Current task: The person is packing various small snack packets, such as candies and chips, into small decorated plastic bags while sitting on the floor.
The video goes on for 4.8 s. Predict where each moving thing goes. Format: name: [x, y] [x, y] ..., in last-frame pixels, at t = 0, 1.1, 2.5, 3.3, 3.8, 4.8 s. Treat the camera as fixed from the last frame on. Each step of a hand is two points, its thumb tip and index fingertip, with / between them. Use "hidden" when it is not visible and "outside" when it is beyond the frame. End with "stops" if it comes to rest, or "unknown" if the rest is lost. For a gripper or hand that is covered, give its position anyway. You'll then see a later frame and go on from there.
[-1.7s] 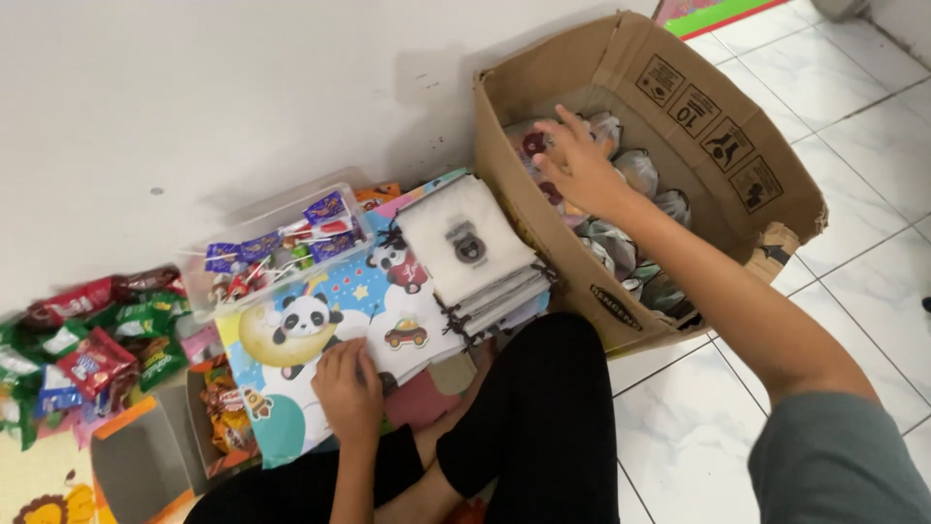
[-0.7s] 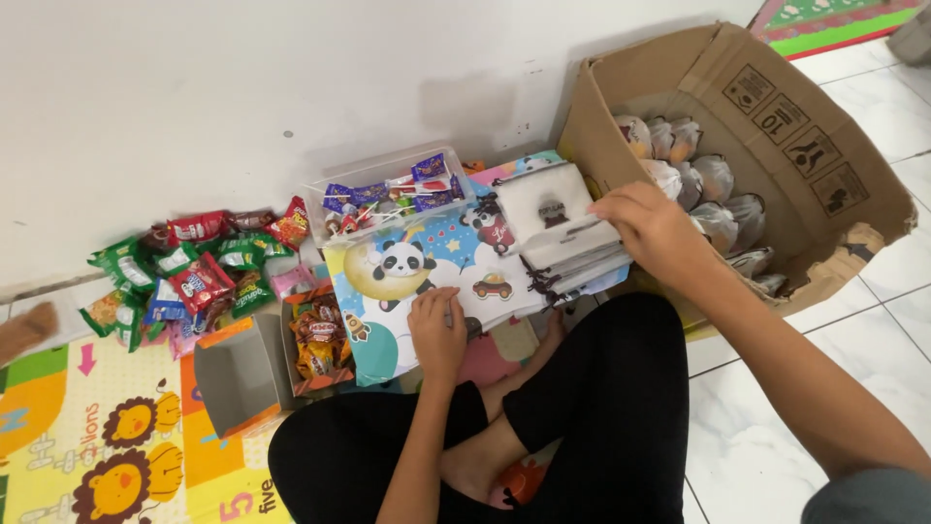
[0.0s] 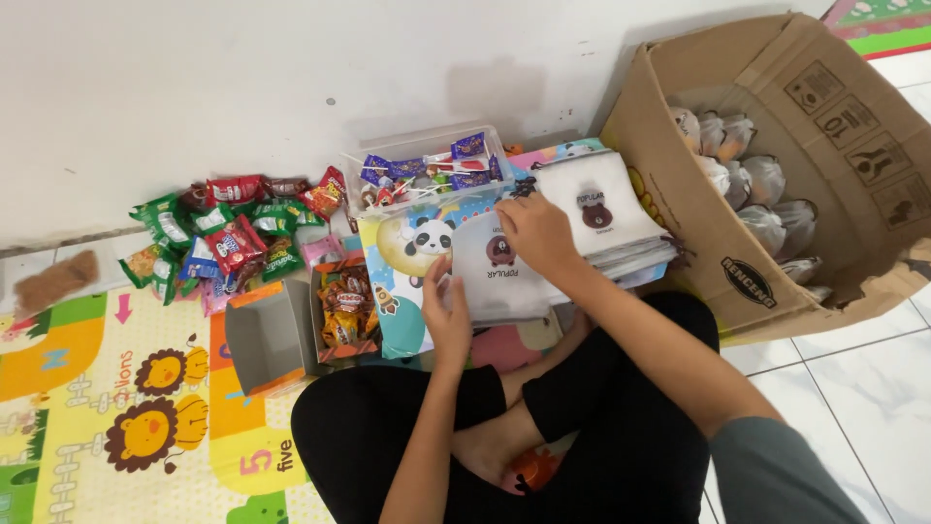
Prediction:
green Garuda Rosta snack packet: [284, 215] [284, 215] [284, 215] [289, 210] [382, 267] [496, 292]
left hand: [456, 280]/[442, 258] [498, 299]/[465, 269] [292, 243]/[282, 227] [265, 218]/[271, 227] [330, 287]/[348, 295] [478, 288]/[460, 270]
right hand: [500, 212]/[498, 210] [469, 247]/[479, 213] [482, 260]/[481, 228] [481, 253]/[481, 225] [491, 276]/[490, 252] [495, 309]/[500, 296]

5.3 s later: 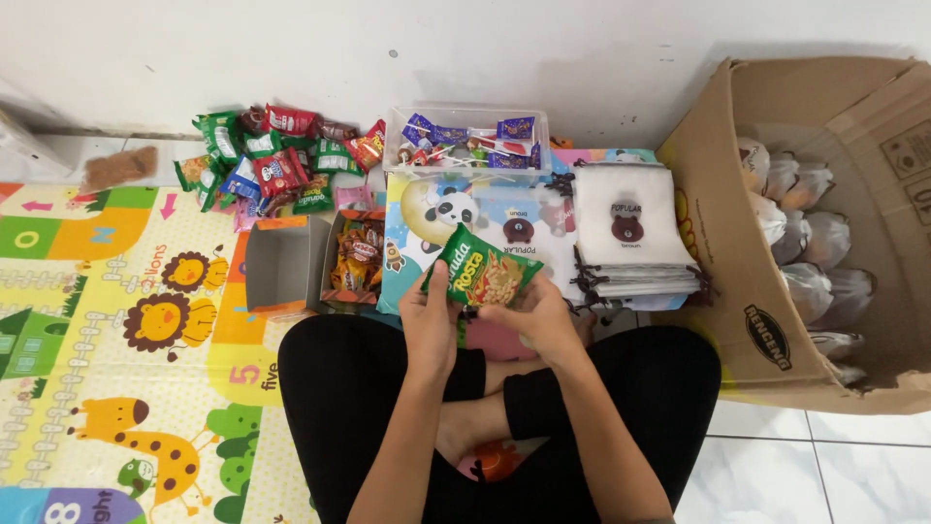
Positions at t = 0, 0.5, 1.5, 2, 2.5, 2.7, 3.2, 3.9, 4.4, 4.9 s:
green Garuda Rosta snack packet: [484, 274] [472, 280] [499, 296] [477, 288] [434, 272] [438, 274] [449, 284] [455, 287] [429, 282] [399, 279]
left hand: [441, 272]/[453, 264] [435, 264]/[452, 264] [468, 280]/[482, 285] [439, 274]/[454, 289] [384, 272]/[397, 273] [391, 269]/[400, 268] [401, 277]/[409, 275] [414, 281]/[418, 277] [385, 268]/[384, 256] [384, 271]/[376, 263]
right hand: [478, 316]/[497, 270] [509, 275]/[509, 252] [519, 265]/[512, 272] [499, 275]/[486, 283] [456, 329]/[457, 312] [451, 315]/[453, 320] [498, 273]/[491, 268] [476, 304]/[473, 299] [446, 300]/[452, 290] [401, 285]/[391, 259]

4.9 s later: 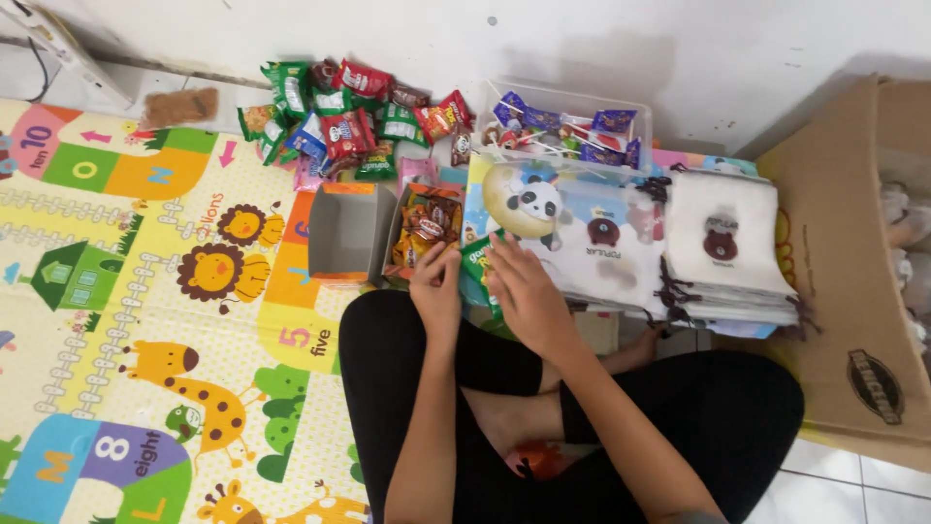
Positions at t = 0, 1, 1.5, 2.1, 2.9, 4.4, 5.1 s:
green Garuda Rosta snack packet: [483, 269] [487, 261] [492, 262] [502, 254] stops
pink Hello Panda packet: [417, 172] [425, 173] [406, 137] [476, 141] [613, 270] [580, 243] [505, 196]
left hand: [459, 256]/[453, 247] [419, 171]/[411, 172] [418, 145]/[409, 151] [500, 153]/[492, 137] [616, 275]/[617, 210] [539, 227]/[550, 219] [488, 239]/[495, 224]
right hand: [488, 277]/[481, 248] [458, 289]/[493, 239] [461, 287]/[495, 238] [562, 282]/[581, 224] [659, 288]/[653, 251] [589, 246]/[596, 227] [512, 191]/[528, 177]

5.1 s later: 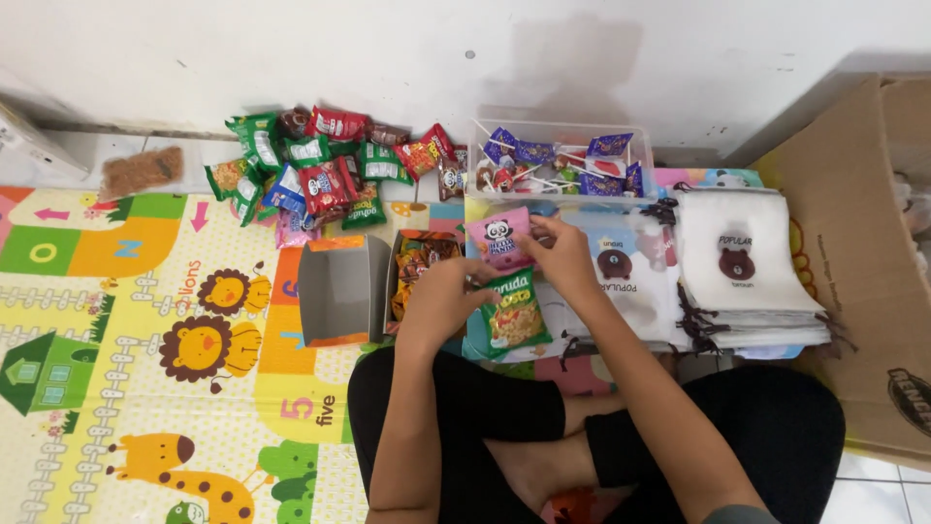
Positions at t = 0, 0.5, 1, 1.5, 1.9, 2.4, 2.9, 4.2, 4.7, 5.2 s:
red lollipop: hidden hidden hidden hidden hidden hidden hidden [543, 199] [536, 224] [535, 231]
left hand: [494, 299]/[499, 281] [456, 227]/[461, 221] [418, 222]/[421, 218] [410, 222]/[412, 220] [404, 228]/[406, 221] [405, 227]/[408, 220] [404, 227]/[408, 220] [405, 227]/[411, 219] [404, 230]/[410, 222] [413, 278]/[402, 255]
right hand: [511, 237]/[525, 219] [491, 274]/[486, 243] [514, 238]/[515, 210] [582, 178]/[581, 173] [587, 178]/[586, 173] [598, 165]/[597, 155] [570, 157]/[571, 158] [541, 201]/[548, 195] [547, 229]/[550, 219] [593, 305]/[592, 298]

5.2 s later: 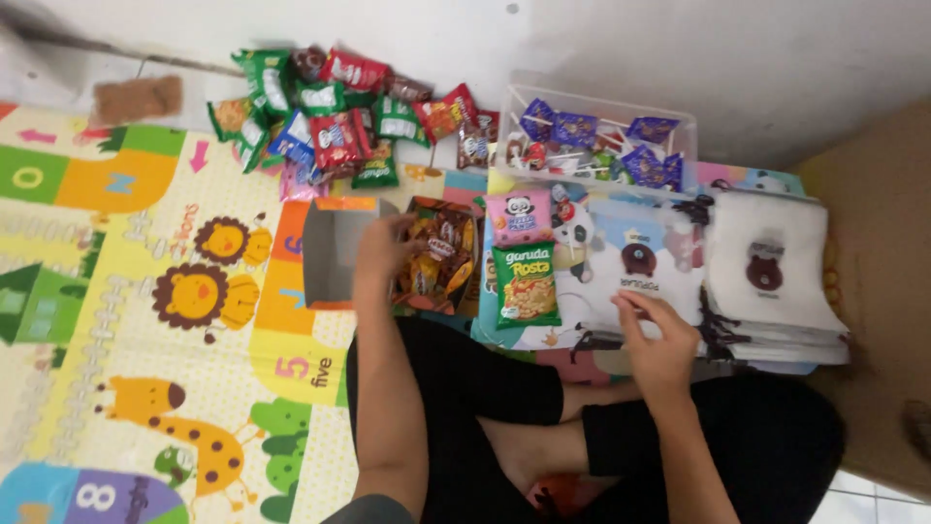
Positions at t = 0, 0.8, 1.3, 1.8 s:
brown candy packet: [441, 245] [590, 321] [583, 288] [576, 284]
left hand: [426, 246]/[416, 221] [581, 336]/[559, 305] [529, 340]/[539, 332] [501, 323]/[500, 312]
right hand: [620, 301]/[621, 293] [609, 367]/[598, 334] [583, 292]/[600, 278] [633, 332]/[633, 315]

